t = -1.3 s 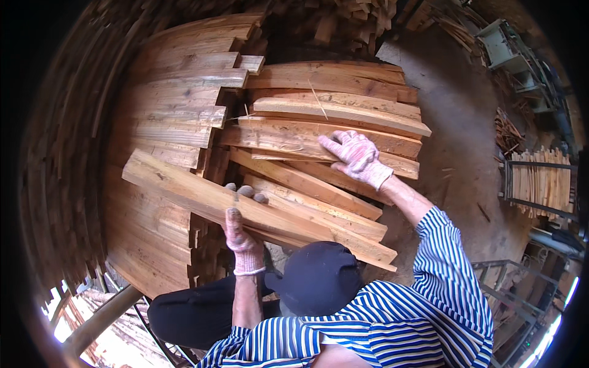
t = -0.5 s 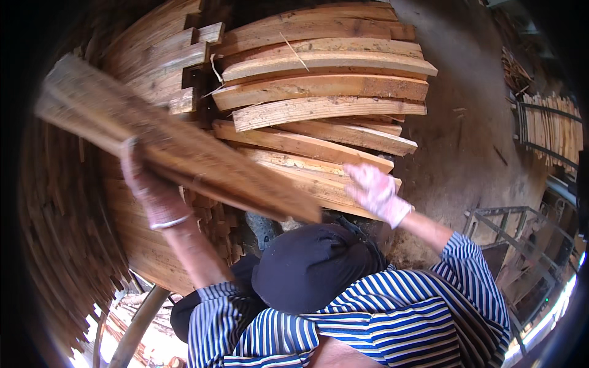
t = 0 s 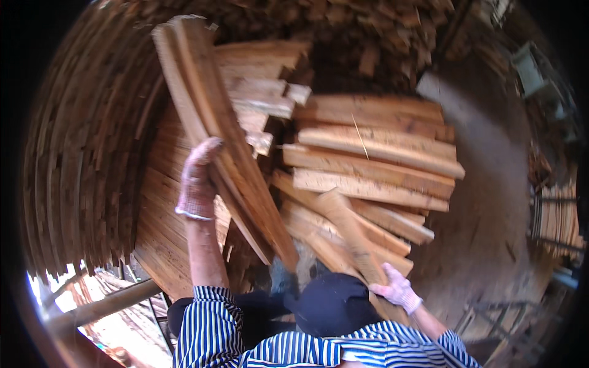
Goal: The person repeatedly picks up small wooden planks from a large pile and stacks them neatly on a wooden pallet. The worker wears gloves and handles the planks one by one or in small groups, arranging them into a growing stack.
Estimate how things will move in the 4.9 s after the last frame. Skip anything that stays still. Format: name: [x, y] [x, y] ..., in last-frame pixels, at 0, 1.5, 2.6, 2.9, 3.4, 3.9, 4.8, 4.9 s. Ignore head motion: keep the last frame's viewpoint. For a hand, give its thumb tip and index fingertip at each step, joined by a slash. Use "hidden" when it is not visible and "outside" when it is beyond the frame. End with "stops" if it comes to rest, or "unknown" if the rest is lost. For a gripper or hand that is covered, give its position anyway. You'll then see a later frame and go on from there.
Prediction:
bunch of wooden planks: [216, 152] [170, 228] [200, 225] [201, 225] [190, 244] stops
pair of wooden planks: [235, 143] [192, 120] [249, 129] [240, 134] [234, 130] stops
bunch of wooden planks: [359, 248] hidden hidden hidden [332, 257] [330, 261] [320, 252] [317, 251]
left hand: [210, 143]/[220, 136] [189, 274]/[165, 266] [208, 254]/[187, 245] [208, 253]/[187, 241] [318, 268]/[316, 251] [291, 236]/[295, 240] [304, 245]/[316, 237] [310, 252]/[321, 245]
right hand: [371, 287]/[381, 264] [233, 77]/[200, 75] [258, 100]/[243, 107] [246, 94]/[225, 95] [346, 280]/[348, 258] [337, 280]/[338, 254] [336, 277]/[344, 244] [337, 284]/[343, 252]

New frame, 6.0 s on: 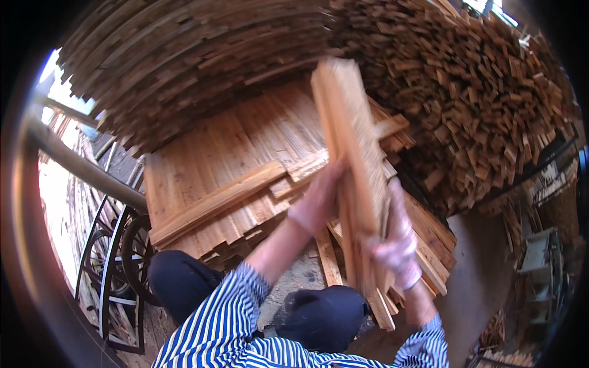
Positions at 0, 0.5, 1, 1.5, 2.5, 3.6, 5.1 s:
bunch of wooden planks: [350, 166] [240, 64] [182, 116] [197, 146] [199, 139] [198, 149] [186, 146]
wooden plank: [366, 156] [257, 57] [279, 71] [293, 106] [278, 97] stops
pale wooden plank: hidden hidden hidden hidden [295, 70] [326, 100] [326, 106]
left hand: [348, 169]/[349, 162] [223, 74]/[239, 61] [179, 135]/[176, 112] [204, 155]/[194, 143] [199, 153]/[193, 127] [178, 162]/[173, 150] [322, 262]/[334, 268]
right hand: [360, 234]/[395, 185] [235, 98]/[246, 76] [310, 77]/[303, 61] [304, 101]/[294, 92] [297, 74]/[291, 80] [330, 114]/[332, 101] [370, 289]/[378, 287]

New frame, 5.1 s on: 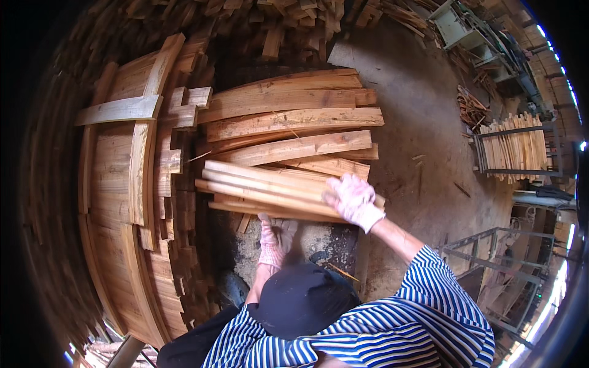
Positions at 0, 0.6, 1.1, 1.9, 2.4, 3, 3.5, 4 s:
bunch of wooden planks: [285, 193] [295, 221] [301, 171] [131, 280] [142, 286] [146, 303] [145, 288] [148, 276]
left hand: [259, 218]/[278, 206] [289, 235]/[299, 228] [322, 216]/[311, 200] [104, 307]/[107, 296] [117, 316]/[120, 311] [129, 338]/[130, 344] [133, 318]/[128, 322] [124, 297]/[133, 306]
right hand: [325, 198]/[332, 186] [303, 230]/[299, 216] [337, 222]/[316, 186] [97, 276]/[97, 248] [109, 265]/[89, 233] [134, 303]/[109, 297] [119, 295]/[97, 274] [130, 291]/[107, 279]

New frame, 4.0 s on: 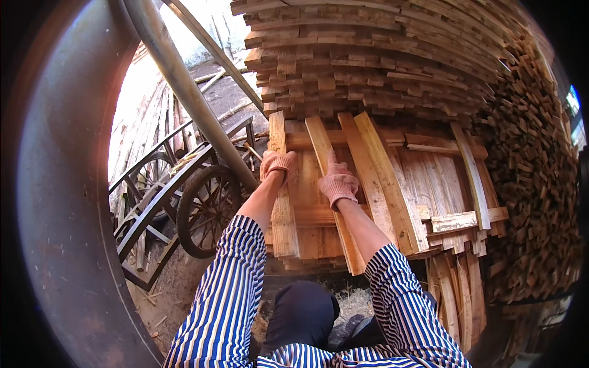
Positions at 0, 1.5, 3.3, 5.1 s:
bunch of wooden planks: [313, 189] [284, 179] [287, 185] [287, 185]
left hand: [290, 155]/[274, 161] [268, 139]/[261, 138] [242, 151]/[249, 141] [414, 315]/[412, 308]
right hand: [327, 180]/[334, 151] [299, 170]/[307, 161] [398, 214]/[417, 195] [406, 338]/[422, 324]

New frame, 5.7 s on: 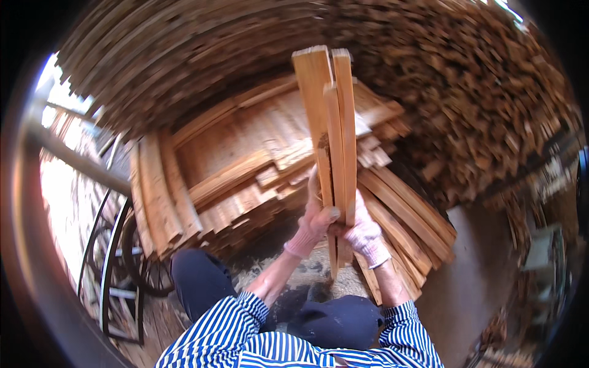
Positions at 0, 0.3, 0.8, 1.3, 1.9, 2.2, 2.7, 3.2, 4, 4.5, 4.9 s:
bunch of wooden planks: [333, 147] [253, 147] [157, 200] [167, 198] [193, 182] [202, 179] [205, 205] [190, 176] stops
bunch of wooden planks: hidden hidden hidden hidden hidden hidden hidden hidden [384, 253] [365, 244] [362, 250]
left hand: [337, 209]/[319, 166] [230, 130]/[255, 126] [119, 180]/[143, 168] [127, 180]/[144, 168] [151, 147]/[167, 143] [160, 147]/[174, 153] [144, 155]/[164, 153] [143, 173]/[146, 181] [184, 157]/[182, 136] [351, 244]/[353, 252] [348, 251]/[346, 243]
right hand: [326, 213]/[334, 187] [259, 167]/[273, 122] [194, 177]/[191, 157] [154, 190]/[158, 174] [177, 195]/[188, 157] [184, 173]/[196, 147] [183, 165]/[186, 145] [203, 139]/[205, 126] [351, 222]/[366, 212] [367, 260]/[390, 251] [373, 243]/[389, 245]

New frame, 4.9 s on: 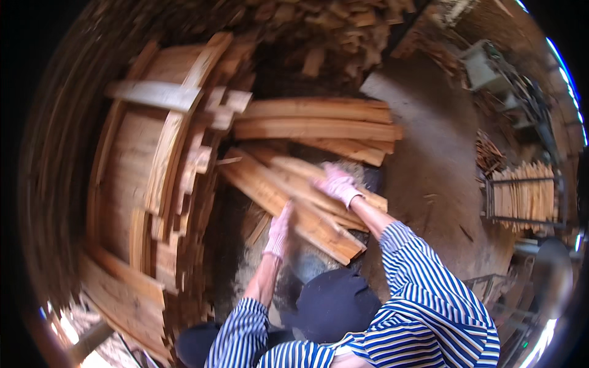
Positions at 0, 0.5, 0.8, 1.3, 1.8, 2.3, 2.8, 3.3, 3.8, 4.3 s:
bunch of wooden planks: [304, 198] [326, 219] [335, 203] [295, 141] [139, 169] [120, 183] [116, 180] [116, 180] [116, 180] [108, 190]
wooden plank: hidden hidden hidden hidden hidden [130, 224] [138, 292] [127, 259] stops
wooden plank: hidden hidden hidden hidden hidden hidden hidden [120, 232] [133, 245] [132, 245]
left hand: [292, 211]/[286, 202] [318, 226]/[324, 221] [346, 229]/[344, 214] [294, 212]/[280, 187] [137, 182]/[142, 160] [92, 209]/[109, 206] [103, 301]/[114, 281] [107, 313]/[103, 320] [117, 314]/[121, 309] [117, 311]/[121, 307]
right hand: [308, 184]/[326, 170] [335, 224]/[334, 199] [362, 220]/[368, 193] [309, 197]/[316, 154] [153, 150]/[148, 134] [123, 145]/[116, 110] [106, 260]/[105, 246] [110, 235]/[107, 215] [113, 247]/[109, 221] [115, 190]/[105, 179]

